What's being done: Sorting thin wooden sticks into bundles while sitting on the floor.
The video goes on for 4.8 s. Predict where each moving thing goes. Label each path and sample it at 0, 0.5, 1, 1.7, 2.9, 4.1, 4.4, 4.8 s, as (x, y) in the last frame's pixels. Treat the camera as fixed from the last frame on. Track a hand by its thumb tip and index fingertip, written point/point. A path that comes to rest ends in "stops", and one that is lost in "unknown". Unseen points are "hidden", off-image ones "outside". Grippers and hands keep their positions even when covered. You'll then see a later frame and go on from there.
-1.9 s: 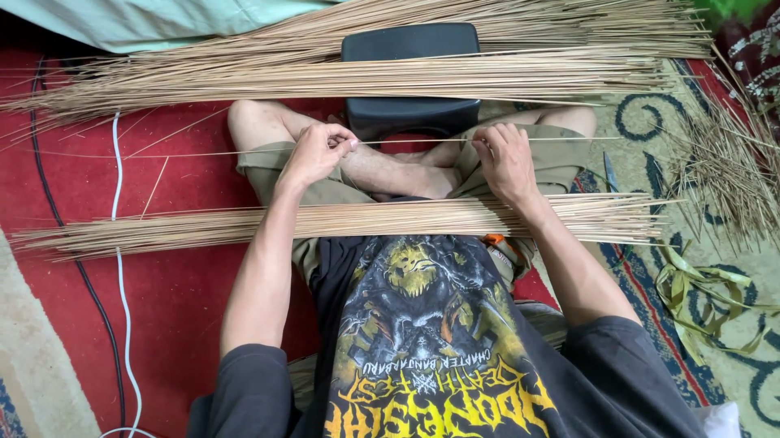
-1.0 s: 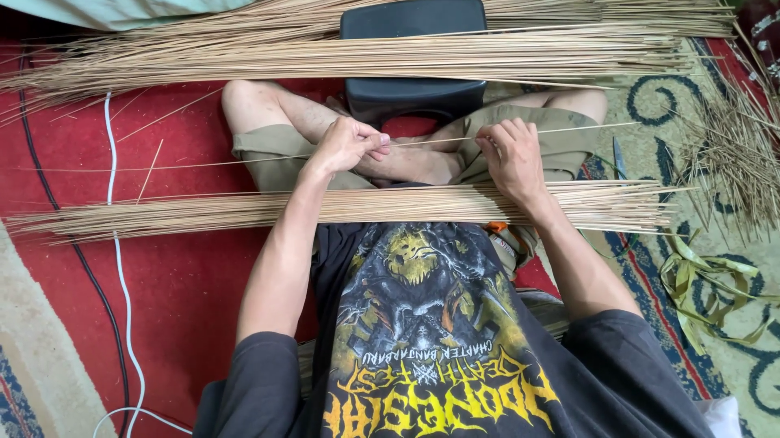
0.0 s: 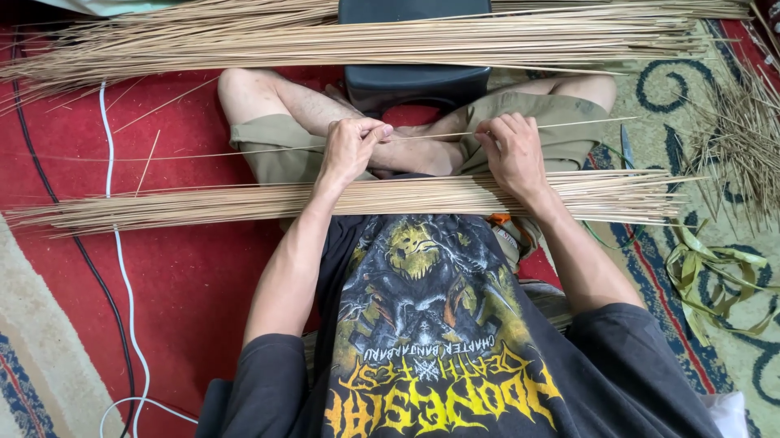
thin wooden stick: (349, 144) (345, 139) (337, 125) (340, 137) (341, 158) (353, 189) hidden hidden
left hand: (389, 127)/(394, 131) (319, 120)/(326, 131) (234, 179)/(212, 150) (366, 136)/(366, 135) (288, 165)/(278, 177) (352, 193)/(353, 192) (355, 190)/(353, 185) (350, 114)/(347, 108)
right hand: (474, 135)/(480, 133) (486, 134)/(492, 134) (491, 132)/(495, 129) (491, 133)/(495, 131) (494, 146)/(496, 142) (499, 189)/(502, 185) (491, 179)/(503, 176) (476, 123)/(484, 113)

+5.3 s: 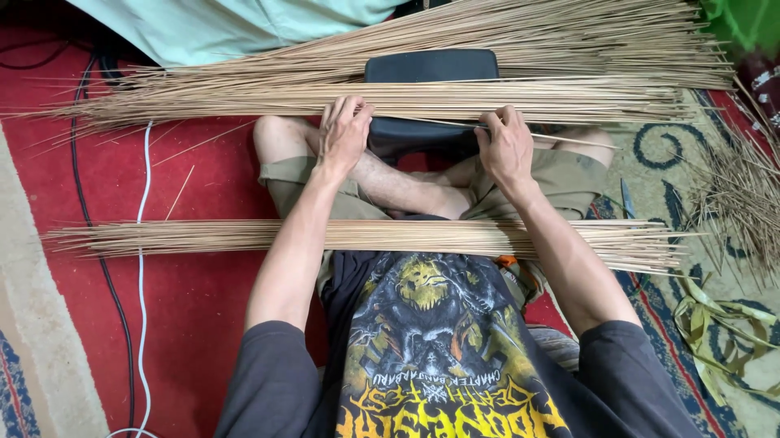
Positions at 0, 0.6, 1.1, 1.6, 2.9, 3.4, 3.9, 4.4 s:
thin wooden stick: (375, 116) (372, 117) (368, 127) (364, 145) (374, 206) (395, 221) (385, 224) hidden
left hand: (369, 118)/(372, 113) (370, 117)/(370, 117) (367, 130)/(365, 127) (357, 146)/(360, 144) (358, 210)/(367, 206) (379, 225)/(388, 222) (375, 231)/(386, 228) (395, 254)/(390, 220)
right hand: (477, 132)/(484, 123) (477, 129)/(482, 128) (481, 133)/(488, 133) (479, 148)/(481, 149) (494, 209)/(495, 212) (491, 226)/(491, 229) (480, 234)/(483, 232) (463, 259)/(463, 225)

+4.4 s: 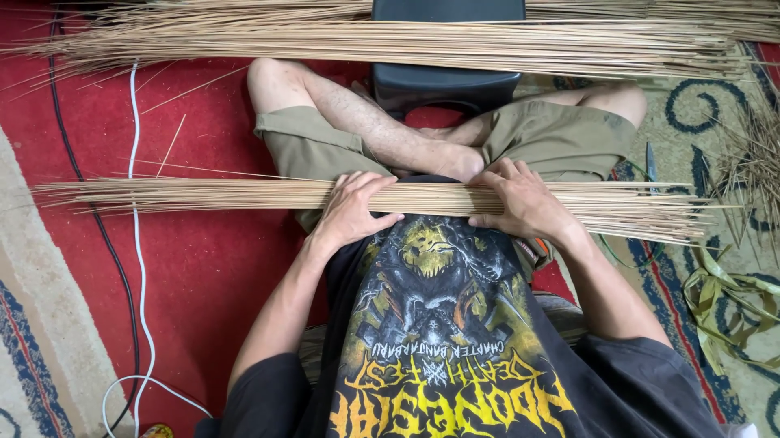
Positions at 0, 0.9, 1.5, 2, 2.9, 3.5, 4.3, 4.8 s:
left hand: (399, 218)/(395, 181) (390, 225)/(392, 199) (403, 212)/(396, 185) (401, 190)/(391, 172) (383, 87)/(384, 77) (388, 64)/(389, 64) (392, 66)/(389, 66) (379, 91)/(376, 85)
right hand: (472, 225)/(474, 189) (468, 232)/(470, 209) (456, 215)/(468, 191) (454, 215)/(466, 183) (489, 100)/(498, 85) (496, 73)/(502, 71) (498, 79)/(505, 76) (507, 95)/(515, 95)

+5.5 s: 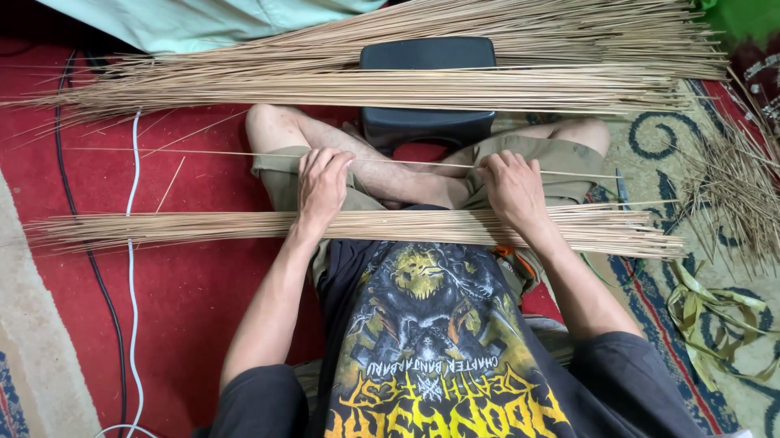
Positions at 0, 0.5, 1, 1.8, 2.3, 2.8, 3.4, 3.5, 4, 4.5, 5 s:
thin wooden stick: (344, 158) (347, 190) (359, 210) (364, 216) hidden hidden hidden hidden hidden hidden hidden
left hand: (348, 162)/(353, 158) (356, 192)/(361, 187) (356, 211)/(361, 210) (359, 221)/(365, 217) (360, 215)/(366, 210) (361, 217)/(369, 209) (376, 228)/(376, 204) (378, 225)/(375, 200) (382, 151)/(379, 143) (377, 114)/(377, 108) (379, 113)/(377, 111)
right hand: (476, 172)/(484, 169) (467, 201)/(470, 198) (466, 220)/(469, 215) (466, 229)/(468, 220) (463, 225)/(460, 216) (462, 223)/(461, 211) (460, 233)/(458, 214) (458, 229)/(458, 211) (471, 153)/(474, 146) (476, 116)/(479, 110) (474, 112)/(478, 112)

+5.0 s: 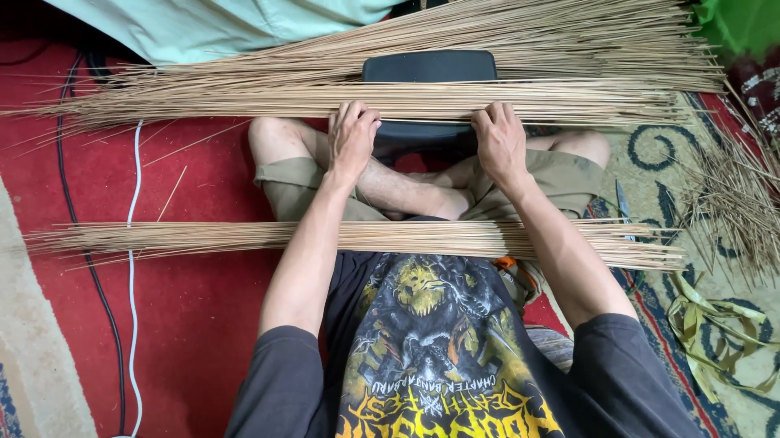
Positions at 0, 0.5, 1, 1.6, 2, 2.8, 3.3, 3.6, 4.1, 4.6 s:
thin wooden stick: hidden (398, 123) (393, 139) (394, 136) (393, 147) (392, 207) (395, 222) (395, 223) hidden hidden
left hand: (380, 123)/(378, 121) (377, 127)/(370, 124) (355, 142)/(353, 140) (346, 137)/(348, 136) (343, 151)/(345, 147) (342, 212)/(344, 210) (343, 227)/(347, 225) stops
right hand: (474, 123)/(478, 123) (478, 126)/(484, 125) (491, 142)/(498, 141) (507, 143)/(514, 142) (511, 156)/(517, 155) (517, 205)/(518, 202) (516, 221)/(521, 221) (517, 226)/(522, 224) (515, 231)/(520, 225) (516, 233)/(515, 219)

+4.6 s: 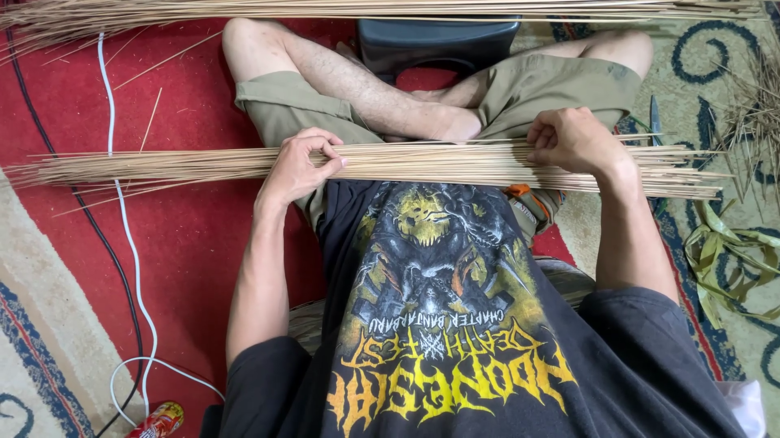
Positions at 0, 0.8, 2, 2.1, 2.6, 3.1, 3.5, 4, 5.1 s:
thin wooden stick: hidden hidden hidden (394, 26) (392, 44) (389, 75) (381, 88) (393, 124) (401, 144)
left hand: (341, 164)/(339, 160) (360, 108)/(351, 100) (345, 31)/(345, 26) (340, 32)/(337, 29) (323, 49)/(316, 44) (314, 81)/(312, 78) (308, 94)/(308, 92) (312, 131)/(311, 130) (319, 165)/(313, 164)
right hand: (531, 163)/(531, 148) (514, 87)/(522, 86) (492, 33)/(502, 32) (497, 34)/(507, 33) (536, 55)/(549, 50) (557, 78)/(567, 77) (556, 94)/(569, 90) (563, 114)/(570, 115) (549, 157)/(554, 153)

